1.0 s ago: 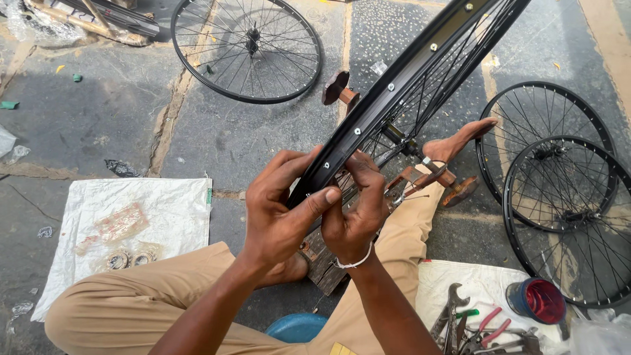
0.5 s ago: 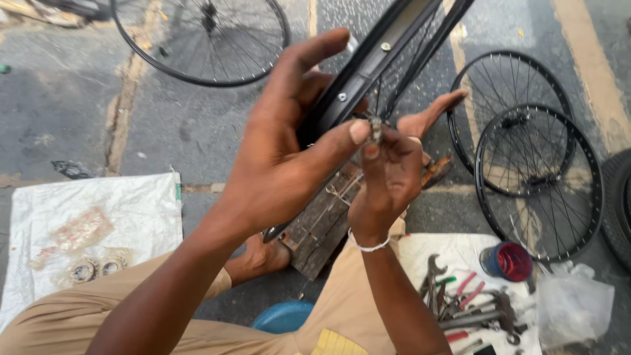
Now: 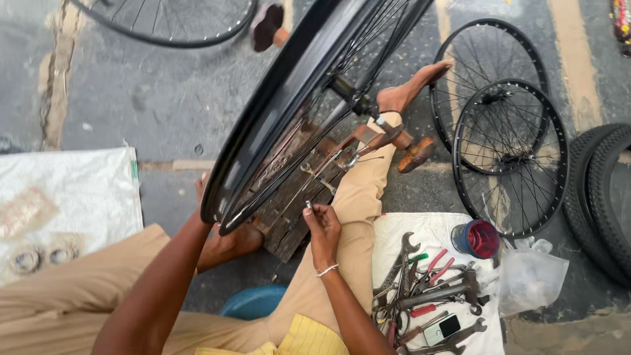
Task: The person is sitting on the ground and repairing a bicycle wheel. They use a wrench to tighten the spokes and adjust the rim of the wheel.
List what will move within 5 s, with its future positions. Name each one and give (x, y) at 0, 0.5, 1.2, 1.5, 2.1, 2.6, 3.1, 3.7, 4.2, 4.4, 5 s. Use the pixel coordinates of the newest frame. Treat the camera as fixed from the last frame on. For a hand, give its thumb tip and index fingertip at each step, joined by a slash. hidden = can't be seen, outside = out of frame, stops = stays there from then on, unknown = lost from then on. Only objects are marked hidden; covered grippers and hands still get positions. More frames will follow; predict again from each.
black spoked bicycle wheel: (320, 94) (363, 114) (362, 111) (361, 111) (362, 108) (360, 109) (337, 109) (338, 110) (293, 104) (296, 107) (309, 111)
small round metal spoke wrench: (309, 205) hidden hidden hidden hidden hidden hidden (258, 231) (228, 262) (226, 259) (243, 235)
left hand: (234, 187)/(230, 176) (276, 173)/(263, 174) (273, 174)/(261, 178) (274, 174)/(262, 176) (276, 173)/(263, 176) (274, 173)/(262, 174) (267, 170)/(262, 171) (267, 171)/(260, 171) (258, 177)/(251, 172) (256, 174)/(249, 172) (257, 176)/(247, 175)
right hand: (307, 212)/(311, 212) (303, 214)/(306, 214) (303, 214)/(304, 213) (303, 213)/(305, 212) (303, 212)/(305, 212) (301, 211)/(304, 211) (254, 227)/(261, 216) (250, 219)/(254, 210) (200, 241)/(231, 253) (202, 232)/(230, 247) (239, 226)/(248, 230)

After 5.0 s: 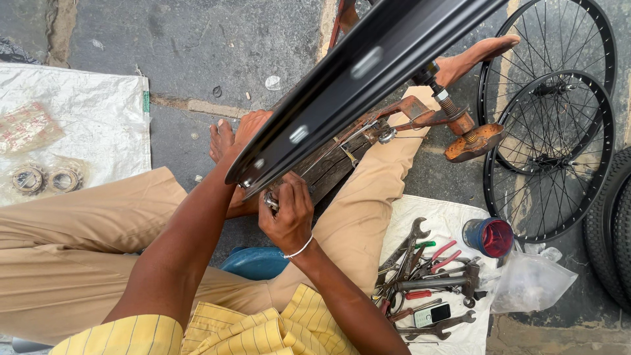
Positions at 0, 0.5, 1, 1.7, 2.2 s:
black spoked bicycle wheel: (370, 74) (369, 76) (417, 74) (587, 121) outside
small round metal spoke wrench: (270, 201) (274, 199) (323, 171) (448, 165) (502, 172)
left hand: (282, 133)/(271, 130) (281, 130)/(271, 128) (256, 180)/(271, 159) (428, 170)/(410, 146) (473, 157)/(444, 157)
right hand: (266, 190)/(277, 197) (266, 184)/(278, 188) (324, 193)/(335, 170) (417, 180)/(470, 152) (461, 206)/(514, 183)

